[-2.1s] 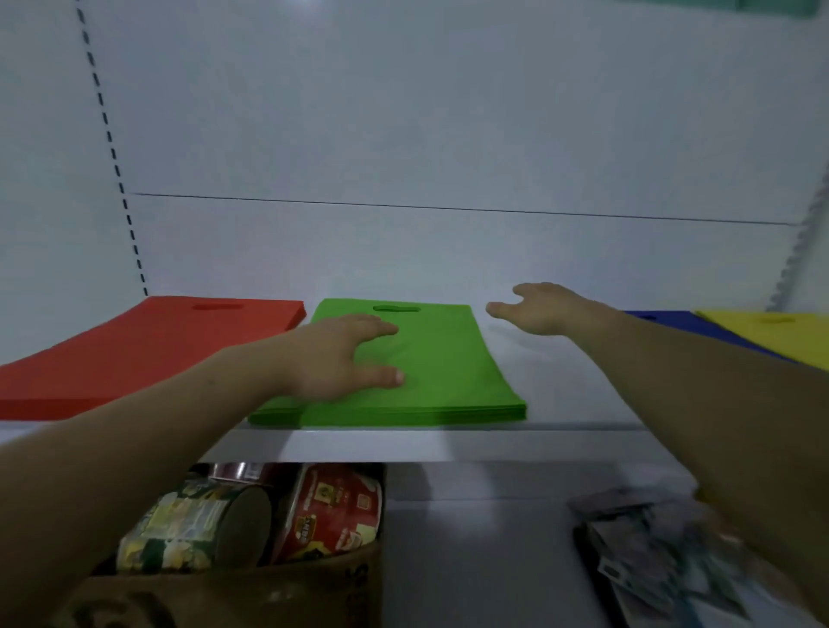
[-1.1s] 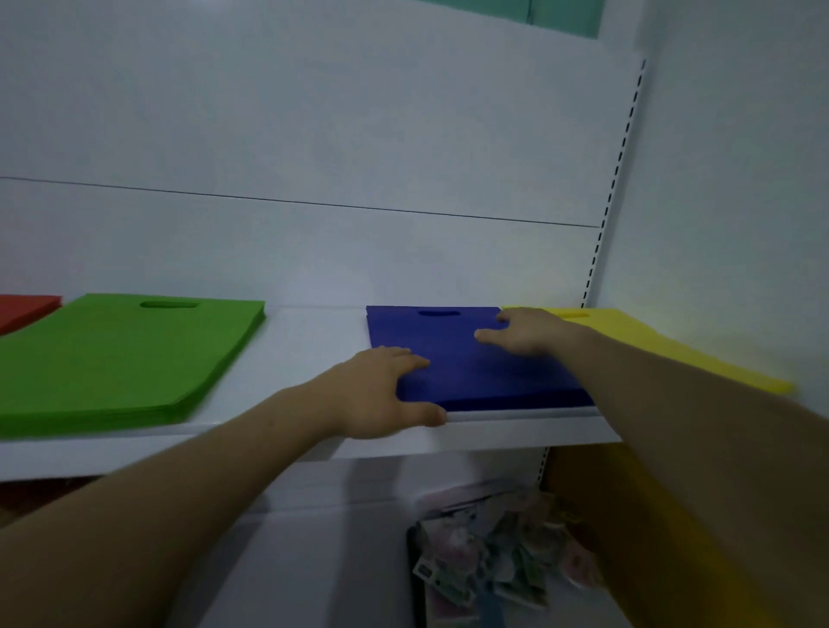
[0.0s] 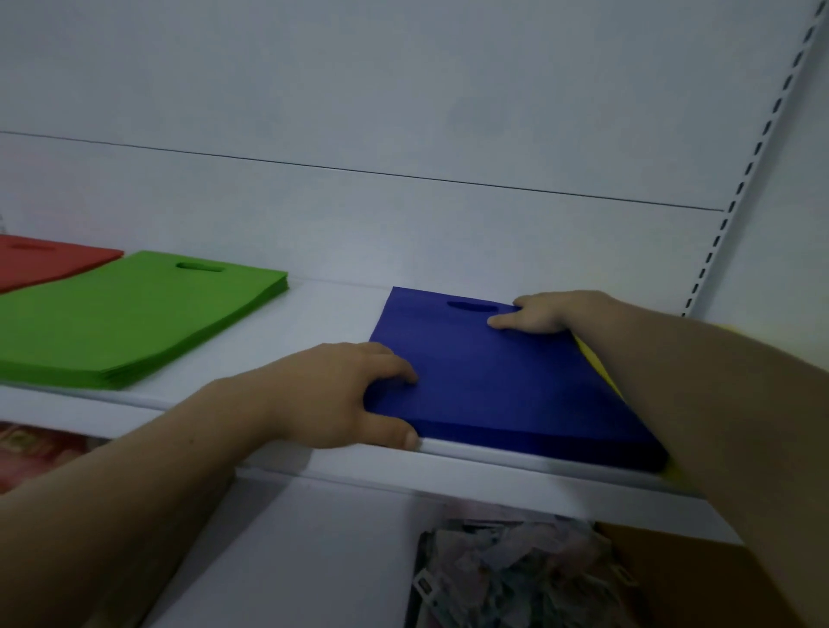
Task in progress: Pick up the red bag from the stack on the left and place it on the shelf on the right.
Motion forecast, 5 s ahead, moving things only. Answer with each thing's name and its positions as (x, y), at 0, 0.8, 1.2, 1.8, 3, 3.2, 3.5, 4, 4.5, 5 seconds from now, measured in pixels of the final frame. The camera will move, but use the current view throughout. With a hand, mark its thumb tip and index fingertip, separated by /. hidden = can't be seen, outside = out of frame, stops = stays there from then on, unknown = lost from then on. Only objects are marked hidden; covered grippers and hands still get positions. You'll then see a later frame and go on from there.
stack of blue bags: (499, 375) (393, 369) (358, 366) (358, 359) (361, 359) (361, 359) (358, 359) (358, 356) (342, 356) (338, 361)
left hand: (422, 436)/(428, 372) (245, 435)/(299, 372) (216, 445)/(278, 357) (222, 413)/(288, 354) (227, 419)/(290, 351) (232, 422)/(292, 351) (228, 419)/(289, 340) (300, 319)/(303, 285) (337, 296)/(336, 274) (349, 295)/(337, 294)
right hand: (484, 319)/(513, 312) (414, 319)/(455, 314) (381, 310)/(427, 303) (381, 302)/(422, 304) (375, 303)/(415, 295) (375, 305)/(415, 296) (380, 298)/(420, 283) (382, 325)/(422, 302) (302, 392)/(371, 354) (301, 434)/(368, 356)

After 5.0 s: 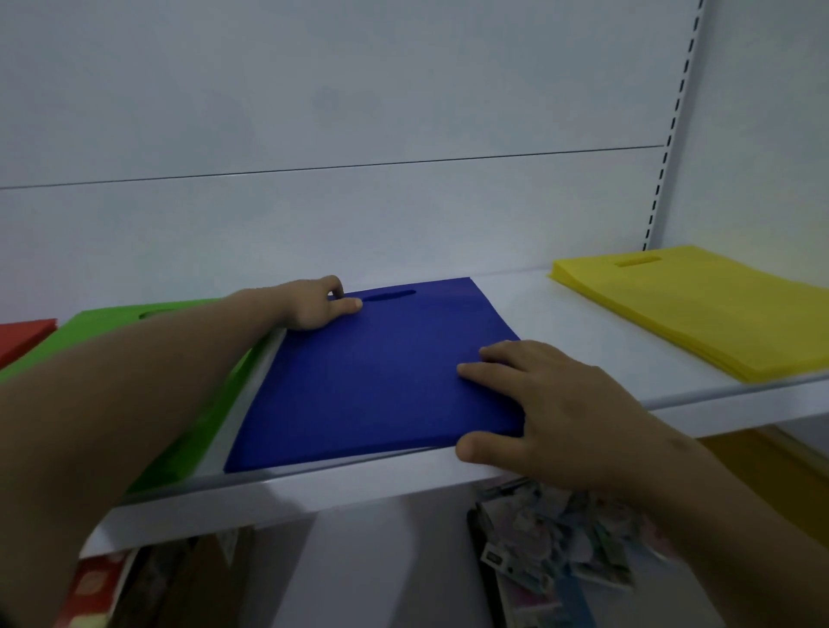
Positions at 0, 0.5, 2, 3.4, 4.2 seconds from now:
stack of blue bags: (386, 370) (380, 371) (433, 356) stops
stack of yellow bags: (706, 307) (706, 307) (706, 307) (795, 305) (783, 310)
left hand: (361, 301)/(339, 304) (372, 299)/(354, 292) (489, 298)/(464, 264) (798, 380)/(714, 315) (771, 381)/(692, 330)
right hand: (464, 449)/(445, 354) (468, 443)/(442, 360) (586, 304)/(572, 273) (649, 265)/(651, 248) (626, 274)/(627, 256)

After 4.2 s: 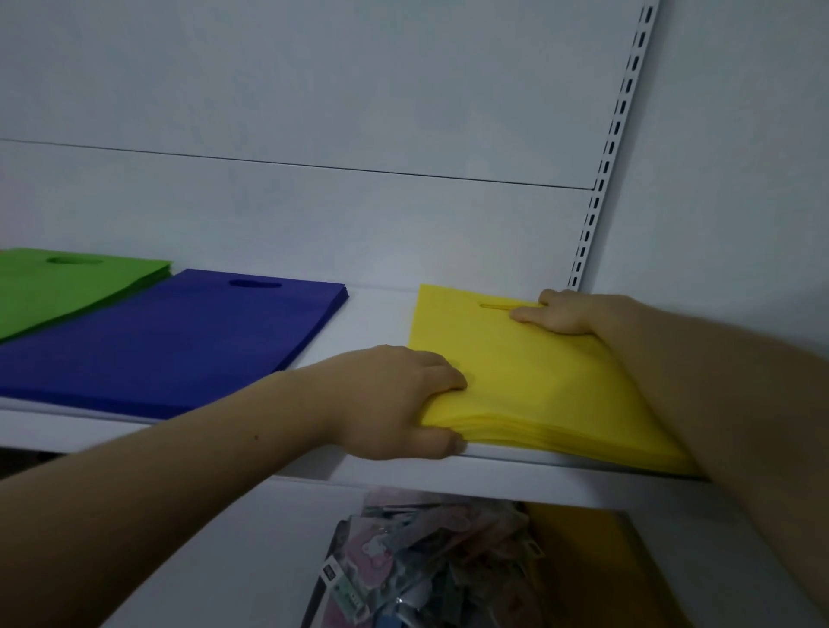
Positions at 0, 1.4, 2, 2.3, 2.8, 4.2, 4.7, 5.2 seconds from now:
stack of yellow bags: (538, 375) (481, 365) (501, 366) (492, 369) (486, 369) (482, 369) (469, 368) (471, 369)
left hand: (467, 445)/(471, 377) (429, 445)/(423, 355) (465, 439)/(453, 353) (446, 446)/(437, 353) (443, 466)/(424, 362) (417, 447)/(419, 360) (405, 459)/(404, 366) (401, 452)/(409, 368)
right hand: (509, 314)/(539, 298) (473, 293)/(514, 301) (478, 301)/(519, 302) (475, 302)/(513, 305) (475, 301)/(510, 302) (484, 304)/(520, 304) (471, 303)/(491, 289) (460, 307)/(485, 293)

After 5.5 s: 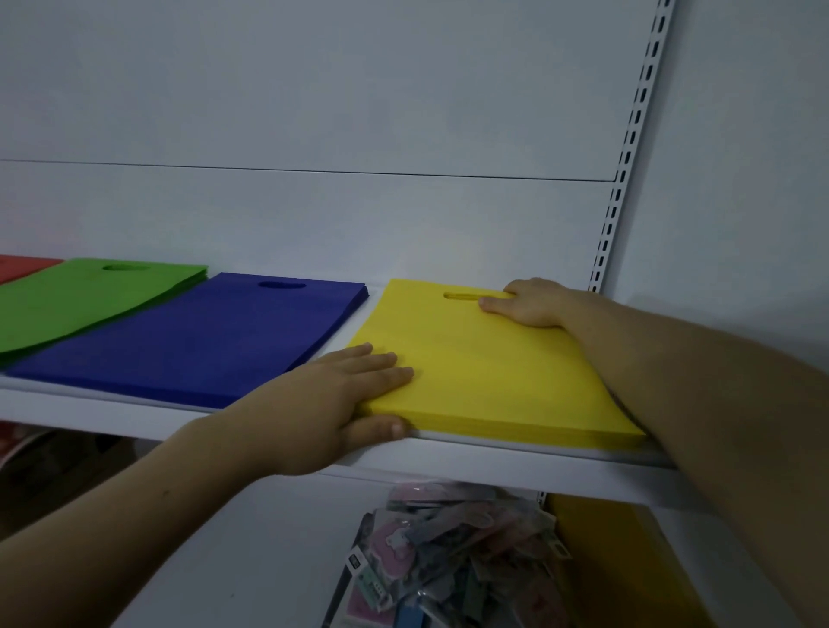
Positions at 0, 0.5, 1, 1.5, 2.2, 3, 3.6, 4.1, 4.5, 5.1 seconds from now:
stack of yellow bags: (479, 361) (481, 360) (477, 361) (434, 361) (417, 350) (424, 352) (420, 350) (418, 348) (435, 358) (435, 358)
left hand: (402, 430)/(421, 357) (407, 428)/(422, 359) (414, 371)/(413, 322) (426, 317)/(420, 289) (441, 297)/(431, 279) (441, 293)/(434, 280) (442, 293)/(435, 283) (439, 288)/(427, 268) (425, 311)/(419, 279) (416, 422)/(415, 347)
right hand: (477, 300)/(506, 289) (469, 304)/(504, 289) (476, 302)/(509, 277) (486, 331)/(519, 304) (478, 437)/(506, 360) (501, 435)/(510, 366) (506, 444)/(501, 364) (504, 443)/(505, 365) (501, 303)/(523, 285) (497, 317)/(526, 299)

